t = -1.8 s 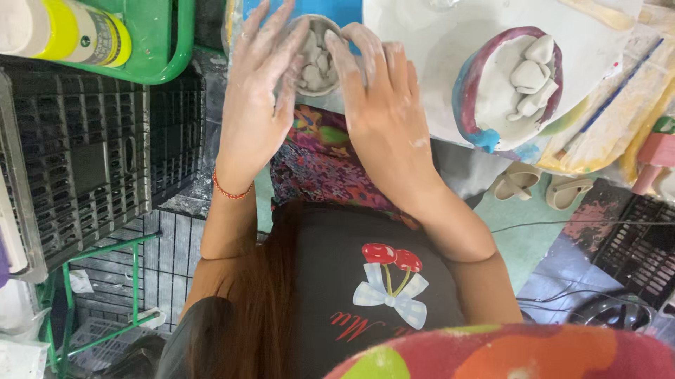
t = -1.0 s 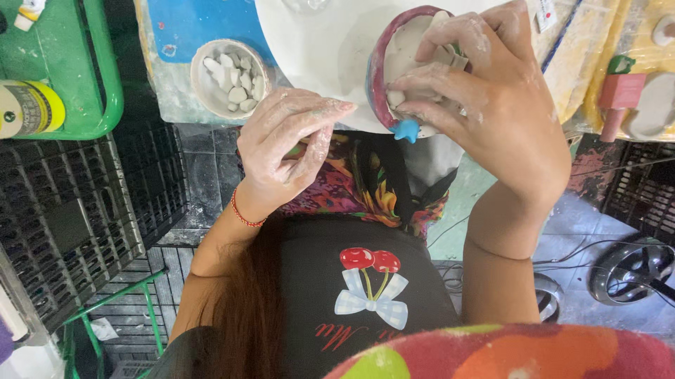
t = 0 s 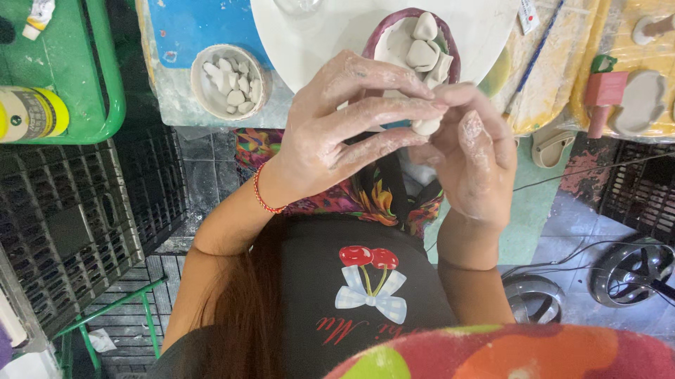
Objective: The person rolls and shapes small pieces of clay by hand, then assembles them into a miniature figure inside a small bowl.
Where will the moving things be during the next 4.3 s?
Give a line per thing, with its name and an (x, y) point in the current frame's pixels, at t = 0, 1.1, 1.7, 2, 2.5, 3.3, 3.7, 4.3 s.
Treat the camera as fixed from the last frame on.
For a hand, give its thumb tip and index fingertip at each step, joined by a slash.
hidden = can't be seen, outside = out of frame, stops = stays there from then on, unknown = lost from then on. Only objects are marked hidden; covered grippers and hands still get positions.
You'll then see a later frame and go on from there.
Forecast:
small white clay lump: (426, 124) (399, 64) (387, 63) (377, 64) (378, 67) (375, 65) (380, 70) (386, 78)
rounded flat clay piece: (422, 55) (422, 55) (426, 51) (410, 46) (392, 48) stops
elongated clay piece: (441, 68) (441, 68) (441, 68) (441, 68) (441, 68) (425, 90) (404, 82) (401, 69)
left hand: (414, 141)/(427, 108) (391, 82)/(393, 54) (384, 79)/(381, 56) (375, 82)/(372, 53) (374, 82)/(371, 61) (377, 82)/(371, 58) (378, 86)/(374, 64) (385, 94)/(381, 69)
right hand: (472, 118)/(438, 113) (413, 85)/(444, 48) (430, 81)/(455, 53) (429, 75)/(440, 36) (453, 83)/(456, 46) (444, 89)/(443, 64) (428, 78)/(424, 53) (443, 92)/(454, 53)

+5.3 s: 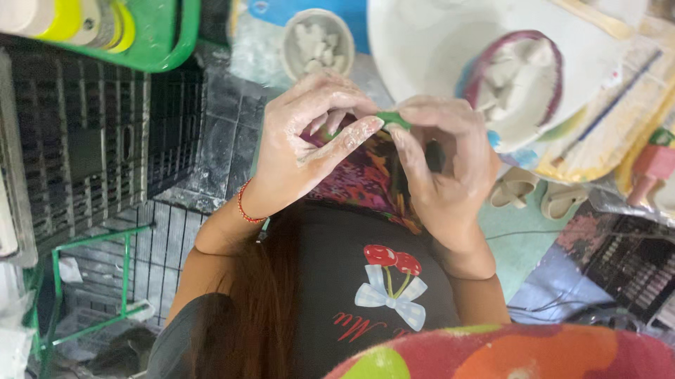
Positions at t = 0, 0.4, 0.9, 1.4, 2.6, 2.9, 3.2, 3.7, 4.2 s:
small green mold with white filling: (392, 120) (360, 110) (368, 115) (372, 122) (353, 109) (357, 110) (358, 111) (351, 111) (361, 108)
left hand: (374, 126)/(371, 110) (361, 131)/(357, 92) (358, 123)/(367, 103) (361, 130)/(371, 108) (338, 119)/(324, 97) (344, 121)/(330, 110) (347, 121)/(336, 110) (339, 121)/(329, 108) (332, 117)/(322, 110)
right hand: (393, 132)/(415, 113) (379, 110)/(385, 104) (376, 126)/(387, 111) (376, 132)/(390, 118) (366, 122)/(377, 115) (369, 123)/(385, 113) (369, 126)/(386, 112) (362, 125)/(378, 111) (365, 121)/(384, 105)

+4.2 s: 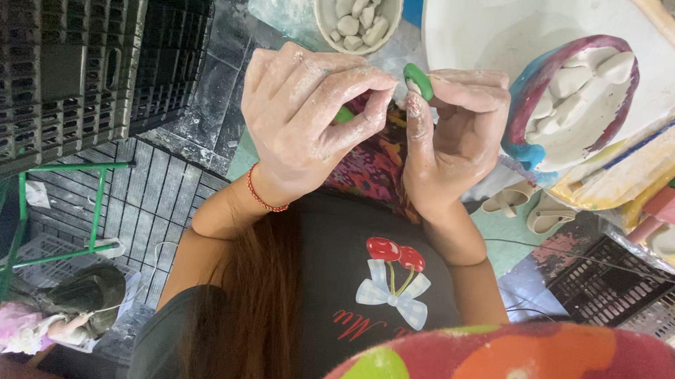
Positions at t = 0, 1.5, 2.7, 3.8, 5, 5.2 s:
small green mold with white filling: (418, 82) (425, 78) (429, 80) (427, 78) (395, 107) (388, 103)
left hand: (381, 87)/(383, 77) (392, 94)/(382, 83) (401, 103)/(400, 79) (403, 113)/(398, 97) (386, 129)/(398, 99) (375, 121)/(394, 95)
right hand: (411, 98)/(441, 84) (422, 92)/(441, 82) (429, 94)/(439, 90) (426, 93)/(439, 87) (424, 109)/(432, 94) (416, 119)/(427, 105)

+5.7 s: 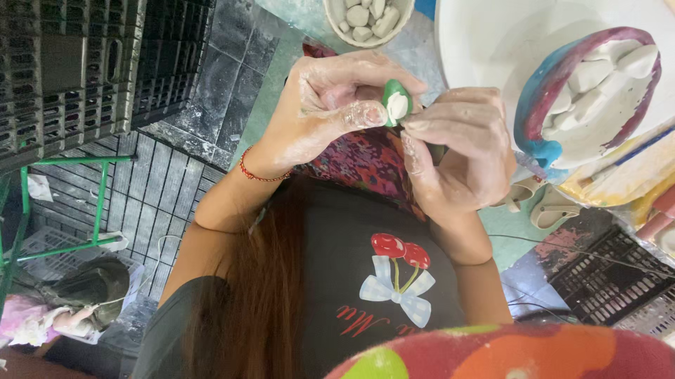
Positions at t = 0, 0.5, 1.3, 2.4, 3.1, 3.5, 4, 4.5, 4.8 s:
small green mold with white filling: (397, 102) (400, 106) (403, 113) (399, 118) (399, 123) (394, 127) (392, 138) (380, 120) (376, 106)
left hand: (383, 116)/(404, 97) (385, 121)/(403, 103) (388, 129)/(407, 110) (387, 134)/(404, 112) (385, 140)/(405, 113) (379, 145)/(397, 119) (378, 149)/(381, 127) (363, 135)/(369, 108) (361, 120)/(369, 91)
right hand: (405, 128)/(423, 126) (391, 131)/(412, 133) (392, 132)/(417, 135) (392, 139)/(416, 135) (413, 126)/(438, 126) (417, 117)/(439, 124) (411, 119)/(434, 123) (409, 107)/(435, 115) (390, 118)/(429, 120)

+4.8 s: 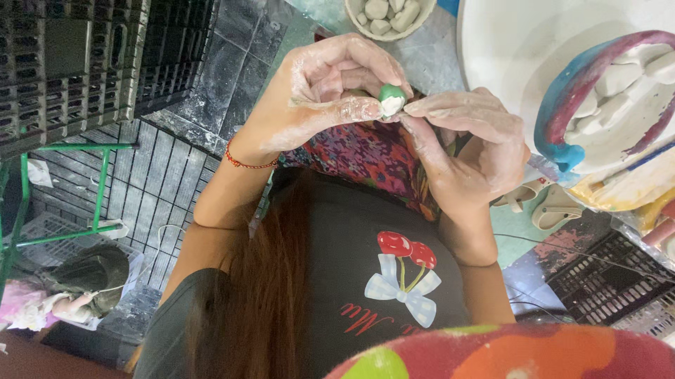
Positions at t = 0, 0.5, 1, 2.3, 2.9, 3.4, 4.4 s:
small green mold with white filling: (391, 100) (398, 102) (402, 97) (411, 100) stops
left hand: (375, 115)/(385, 85) (384, 119)/(394, 94) (387, 115)/(396, 92) (391, 115)/(402, 91) (393, 112)/(404, 95) (393, 108)/(405, 96) (395, 105)/(406, 85)
right hand: (405, 113)/(446, 117) (410, 106)/(427, 98) (412, 96)/(429, 95) (421, 96)/(442, 97) (424, 98)/(444, 102) (420, 101)/(445, 103) (416, 104)/(447, 94)

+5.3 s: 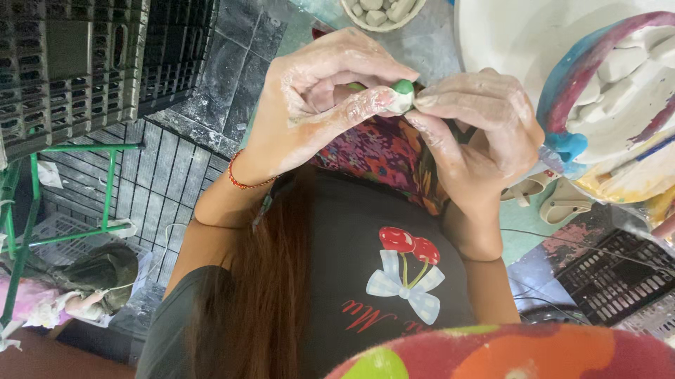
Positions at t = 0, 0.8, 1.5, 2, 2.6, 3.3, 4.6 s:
small green mold with white filling: (402, 95) (403, 103) (398, 99) (403, 98) (409, 102) (415, 96) (421, 83)
left hand: (385, 105)/(398, 81) (386, 113)/(399, 95) (385, 98)/(405, 78) (385, 104)/(398, 85) (396, 111)/(412, 83) (396, 106)/(406, 80) (395, 95)/(407, 69)
right hand: (401, 109)/(434, 101) (401, 121)/(432, 113) (399, 123)/(430, 113) (409, 112)/(443, 110) (416, 104)/(444, 108) (416, 103)/(456, 95) (429, 89)/(448, 84)

